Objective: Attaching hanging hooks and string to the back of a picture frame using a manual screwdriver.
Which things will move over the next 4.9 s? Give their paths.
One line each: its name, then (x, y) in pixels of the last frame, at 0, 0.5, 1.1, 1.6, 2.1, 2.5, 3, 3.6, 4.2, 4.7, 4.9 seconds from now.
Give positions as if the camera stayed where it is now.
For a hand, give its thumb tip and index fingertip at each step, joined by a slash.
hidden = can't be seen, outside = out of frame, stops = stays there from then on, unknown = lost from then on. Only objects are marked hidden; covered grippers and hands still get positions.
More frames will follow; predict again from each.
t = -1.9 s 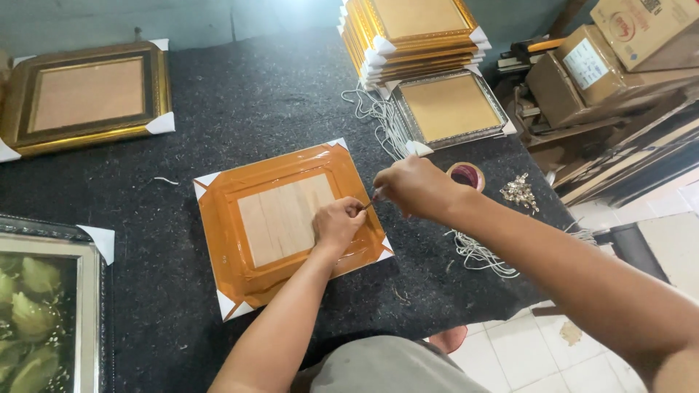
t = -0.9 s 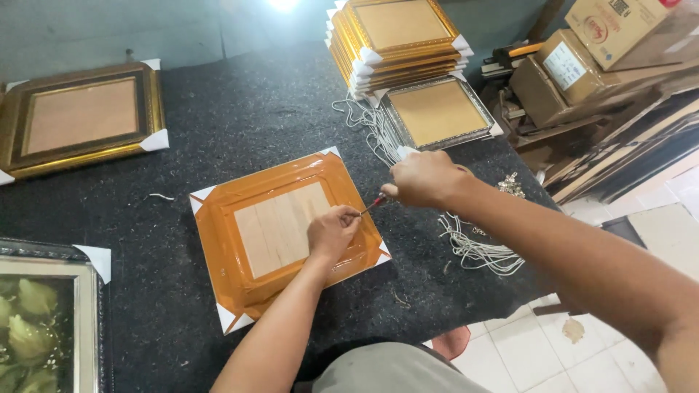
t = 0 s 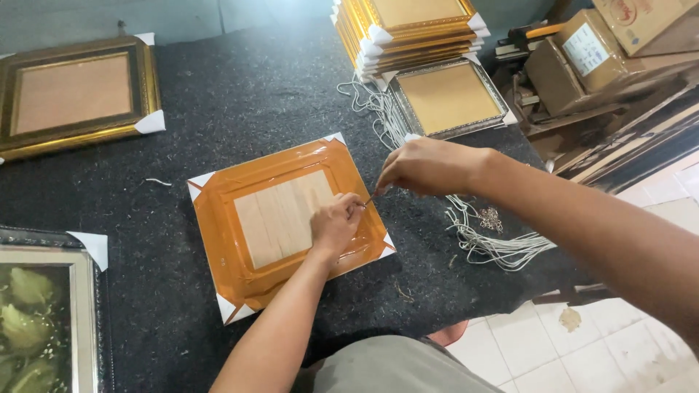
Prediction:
right hand: (390, 180)/(377, 191) (406, 180)/(386, 188) (404, 188)/(377, 193) (401, 181)/(385, 175) (389, 174)/(389, 167) (381, 176)/(384, 176) (409, 182)/(390, 193) (406, 178)/(389, 188) (410, 181)/(391, 189) (414, 162)/(380, 164) (403, 171)/(387, 185)

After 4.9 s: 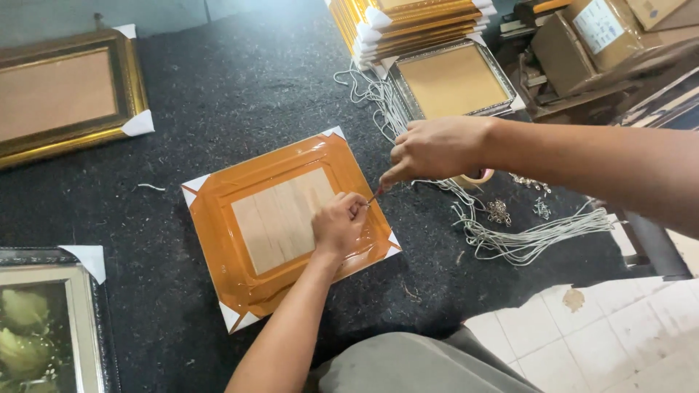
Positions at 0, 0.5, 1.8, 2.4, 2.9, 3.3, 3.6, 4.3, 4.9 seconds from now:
right hand: (408, 172)/(391, 186) (416, 171)/(396, 185) (388, 186)/(390, 186) (407, 180)/(390, 189) (423, 169)/(395, 177) (396, 174)/(396, 172) (416, 182)/(395, 191) (398, 180)/(391, 187) (411, 184)/(392, 195)

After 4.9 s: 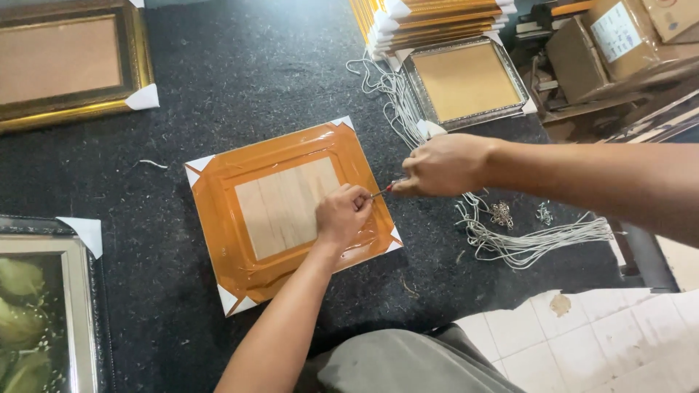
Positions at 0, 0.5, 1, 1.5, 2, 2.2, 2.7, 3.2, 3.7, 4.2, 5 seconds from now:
right hand: (422, 180)/(402, 190) (415, 166)/(396, 173) (428, 173)/(396, 164) (397, 173)/(404, 162) (395, 179)/(392, 182) (401, 187)/(407, 160) (392, 173)/(390, 176) (414, 178)/(400, 184) (399, 189)/(402, 167) (396, 179)/(390, 177) (393, 178)/(390, 178)

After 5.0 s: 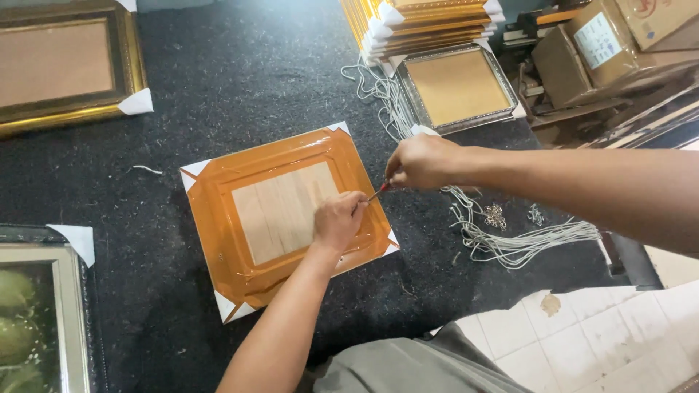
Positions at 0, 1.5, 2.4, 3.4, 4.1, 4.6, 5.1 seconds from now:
screwdriver with red collar: (387, 186) (391, 191) (390, 191) (391, 191) (388, 195) (407, 192) (411, 233)
right hand: (390, 181)/(387, 180) (412, 187)/(396, 191) (412, 185)/(394, 194) (405, 193)/(394, 194) (411, 186)/(393, 189) (414, 191)/(418, 190) (414, 246)/(417, 260)

